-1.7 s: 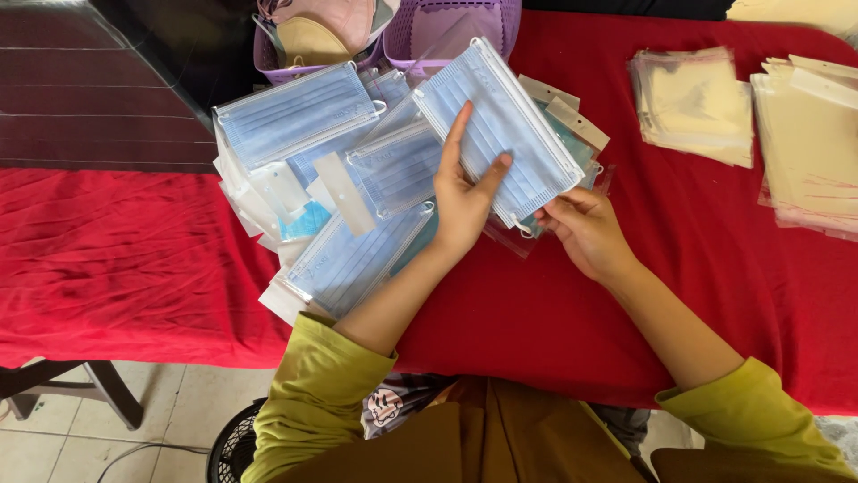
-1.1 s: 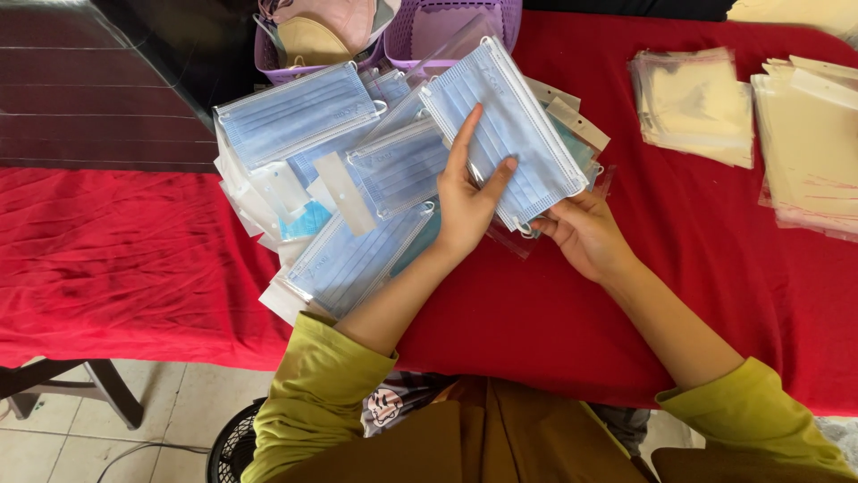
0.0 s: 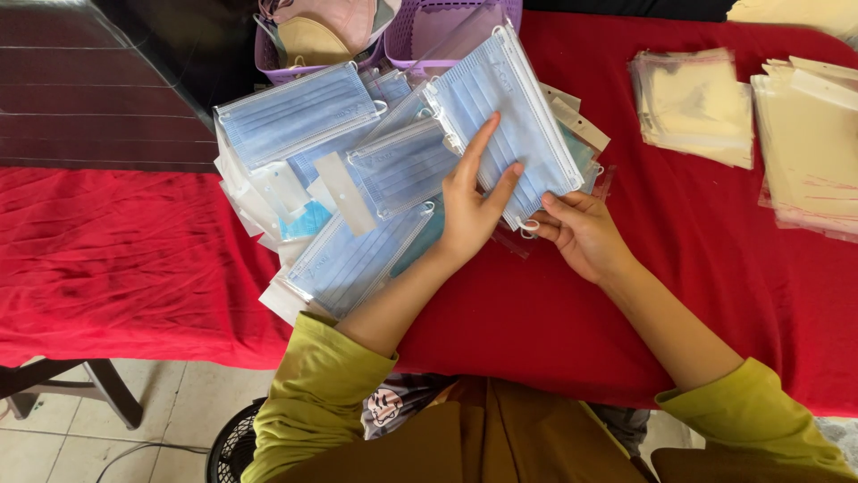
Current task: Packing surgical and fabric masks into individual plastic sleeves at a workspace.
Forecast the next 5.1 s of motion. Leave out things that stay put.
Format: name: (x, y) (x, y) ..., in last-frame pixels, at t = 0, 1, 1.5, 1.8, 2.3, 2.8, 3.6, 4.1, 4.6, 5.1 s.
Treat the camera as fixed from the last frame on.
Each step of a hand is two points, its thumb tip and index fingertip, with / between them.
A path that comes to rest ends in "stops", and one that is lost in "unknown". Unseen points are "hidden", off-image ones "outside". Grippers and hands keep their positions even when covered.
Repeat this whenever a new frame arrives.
blue surgical mask in plastic sleeve: (503, 126) (517, 107) (504, 113) (508, 116) (509, 117) (504, 115) (510, 118) (509, 121) (509, 122) (541, 146)
left hand: (518, 166)/(492, 117) (546, 192)/(551, 153) (536, 178)/(528, 133) (544, 188)/(537, 137) (550, 193)/(539, 136) (542, 185)/(532, 132) (549, 194)/(543, 135) (540, 194)/(525, 123) (533, 197)/(506, 113) (519, 203)/(496, 99)
right hand: (546, 195)/(544, 203) (562, 187)/(559, 189) (555, 189)/(551, 185) (558, 186)/(552, 181) (565, 186)/(559, 175) (564, 181)/(558, 176) (567, 179)/(558, 179) (573, 197)/(545, 173) (574, 198)/(547, 179) (611, 155)/(598, 160)

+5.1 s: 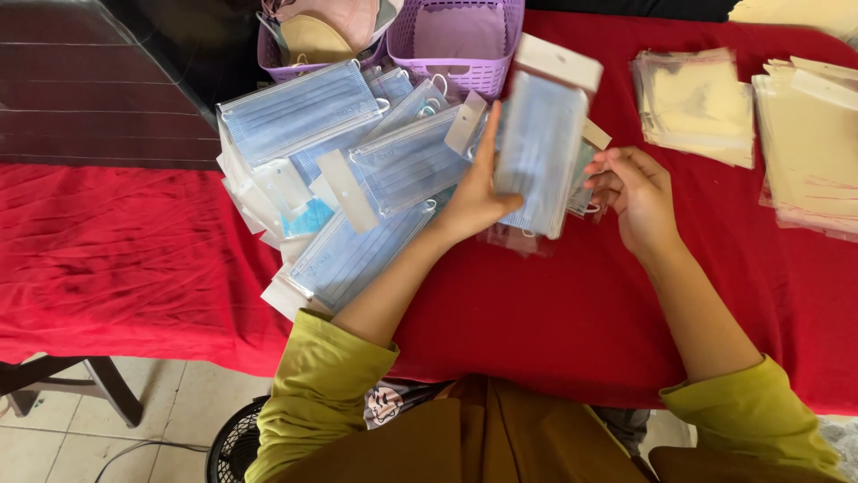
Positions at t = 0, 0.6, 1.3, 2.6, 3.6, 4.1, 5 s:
blue surgical mask in plastic sleeve: (542, 145) (558, 178) (546, 180) (537, 202) stops
empty purple basket: (454, 35) (454, 35) (454, 35) (466, 0) outside outside outside
purple basket of fabric masks: (324, 31) (324, 31) (324, 31) (328, 22) (423, 3) (423, 3) (469, 24)
left hand: (520, 202)/(498, 98) (512, 184)/(521, 160) (411, 111)/(377, 81) (354, 87)/(350, 74) (479, 45)/outside (443, 33)/outside (344, 60)/(328, 45)
right hand: (612, 154)/(599, 159) (536, 221)/(539, 193) (524, 228)/(521, 192) (494, 82)/(519, 65) outside (485, 48)/outside (500, 76)/(501, 73)

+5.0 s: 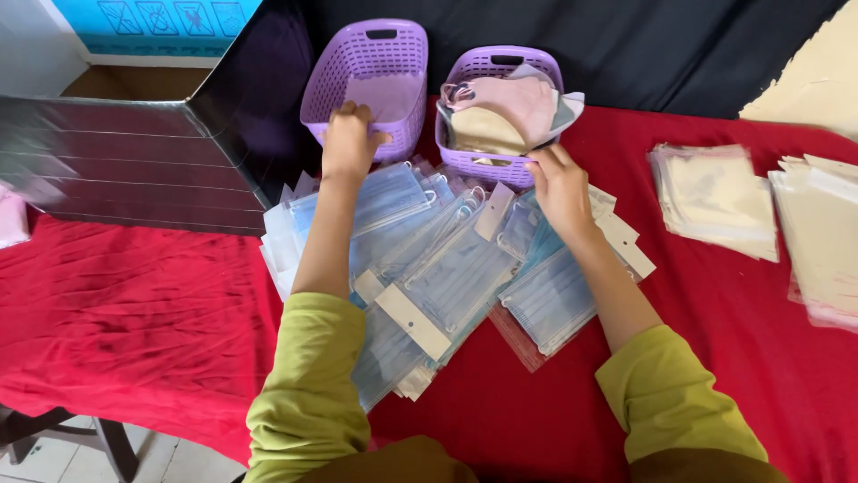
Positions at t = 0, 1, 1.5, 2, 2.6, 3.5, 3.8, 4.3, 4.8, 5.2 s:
empty purple basket: (369, 89) (368, 120) stops
purple basket of fabric masks: (500, 115) (478, 124) stops
beige fabric mask: (485, 130) (485, 130) (485, 130) (485, 130) (466, 117) (565, 267) (573, 279) stops
right hand: (528, 161)/(528, 158) (363, 446)/(354, 446) (408, 300)/(408, 296) (633, 90)/(643, 98) (497, 109)/(503, 119) (558, 297)/(572, 282) (800, 246)/(801, 234) (698, 237)/(710, 218) (714, 237)/(708, 231) (699, 235)/(717, 242)

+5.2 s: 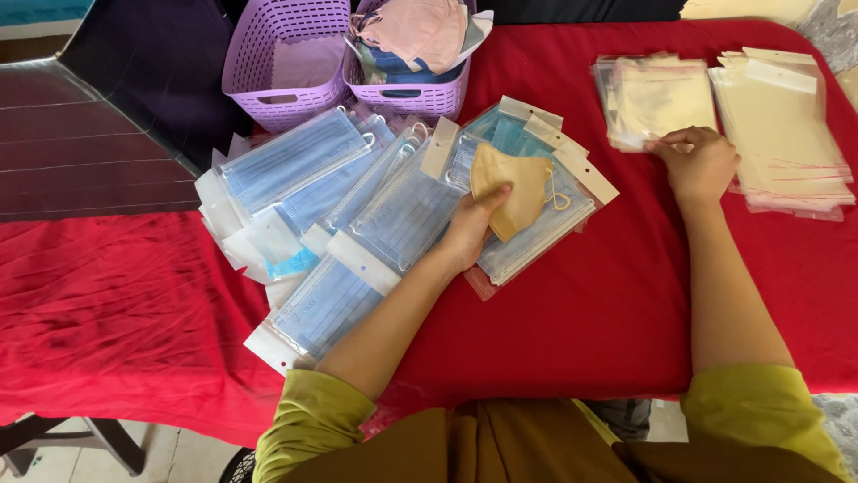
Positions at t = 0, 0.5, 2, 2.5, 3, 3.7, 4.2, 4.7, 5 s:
beige fabric mask: (512, 188) (518, 194) (518, 211) (521, 217) (521, 216) (492, 217) (503, 249) stops
clear plastic sleeve: (660, 103) (636, 114) (528, 198) (531, 202) (537, 202) (499, 122) (487, 161) (525, 161) (527, 155)
stack of small plastic sleeves: (654, 102) (654, 102) (629, 99) (668, 84) (757, 130) (761, 138) stops
left hand: (510, 185)/(511, 182) (518, 196)/(520, 173) (515, 194)/(515, 195) (518, 200)/(518, 200) (520, 201)/(520, 197) (476, 162)/(475, 156) (465, 155)/(466, 153) (504, 171)/(490, 160) (496, 168)/(493, 166)
right hand: (647, 140)/(663, 144) (667, 108)/(668, 115) (636, 129)/(676, 130) (679, 107)/(681, 100) (762, 148)/outside (467, 261)/(453, 193) (544, 268)/(507, 197) (539, 166)/(534, 153) (555, 154)/(552, 145)

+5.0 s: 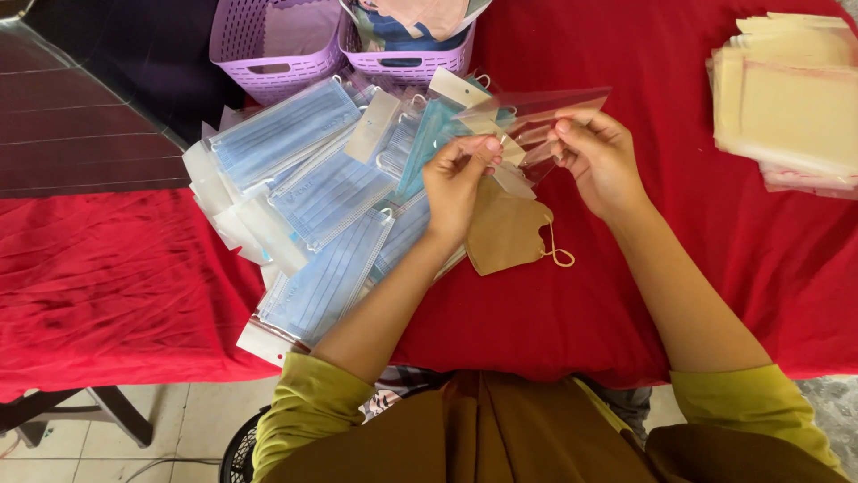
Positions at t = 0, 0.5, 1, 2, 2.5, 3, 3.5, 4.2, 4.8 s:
beige fabric mask: (505, 231) (505, 231) (505, 231) (505, 231) (507, 231) (517, 171) (525, 145) (528, 141) (521, 134)
clear plastic sleeve: (530, 127) (519, 136) (504, 134) (499, 94) (492, 101) (493, 109) (510, 92) (516, 115) (518, 87)
left hand: (496, 141)/(493, 140) (491, 137)/(484, 134) (466, 141)/(483, 115) (482, 129)/(461, 112) (472, 122)/(452, 118) (472, 122)/(453, 121) (479, 123)/(469, 116) (495, 140)/(479, 118) (498, 144)/(451, 80)
right hand: (558, 127)/(556, 117) (535, 153)/(532, 125) (552, 131)/(570, 93) (493, 226)/(498, 162) (510, 197)/(511, 208) (535, 150)/(558, 134) (560, 129)/(582, 125) (561, 127)/(581, 125) (534, 148)/(534, 141)

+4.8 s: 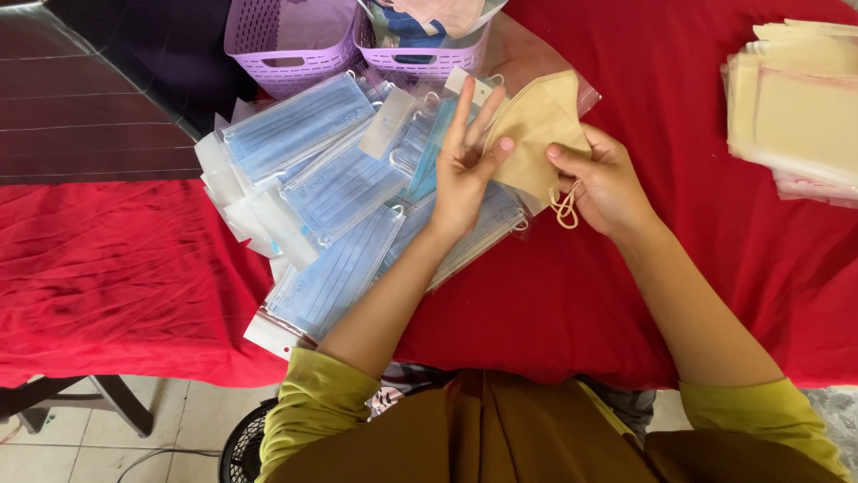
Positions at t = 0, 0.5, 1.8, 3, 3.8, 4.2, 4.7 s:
beige fabric mask: (539, 134) (535, 137) (545, 127) (531, 130) (524, 126) (521, 130) (490, 112)
clear plastic sleeve: (534, 87) (532, 83) (546, 81) (540, 109) (540, 110) (544, 119) (522, 109)
left hand: (512, 144)/(467, 79) (507, 145)/(465, 80) (530, 153)/(507, 96) (547, 172)/(537, 148) (539, 178)/(530, 155) (539, 176)/(529, 154) (471, 117)/(506, 122)
right hand: (548, 149)/(547, 142) (543, 157)/(537, 141) (548, 151)/(551, 145) (545, 156)/(549, 154) (547, 150)/(545, 150) (551, 148)/(552, 135) (560, 144)/(564, 105)

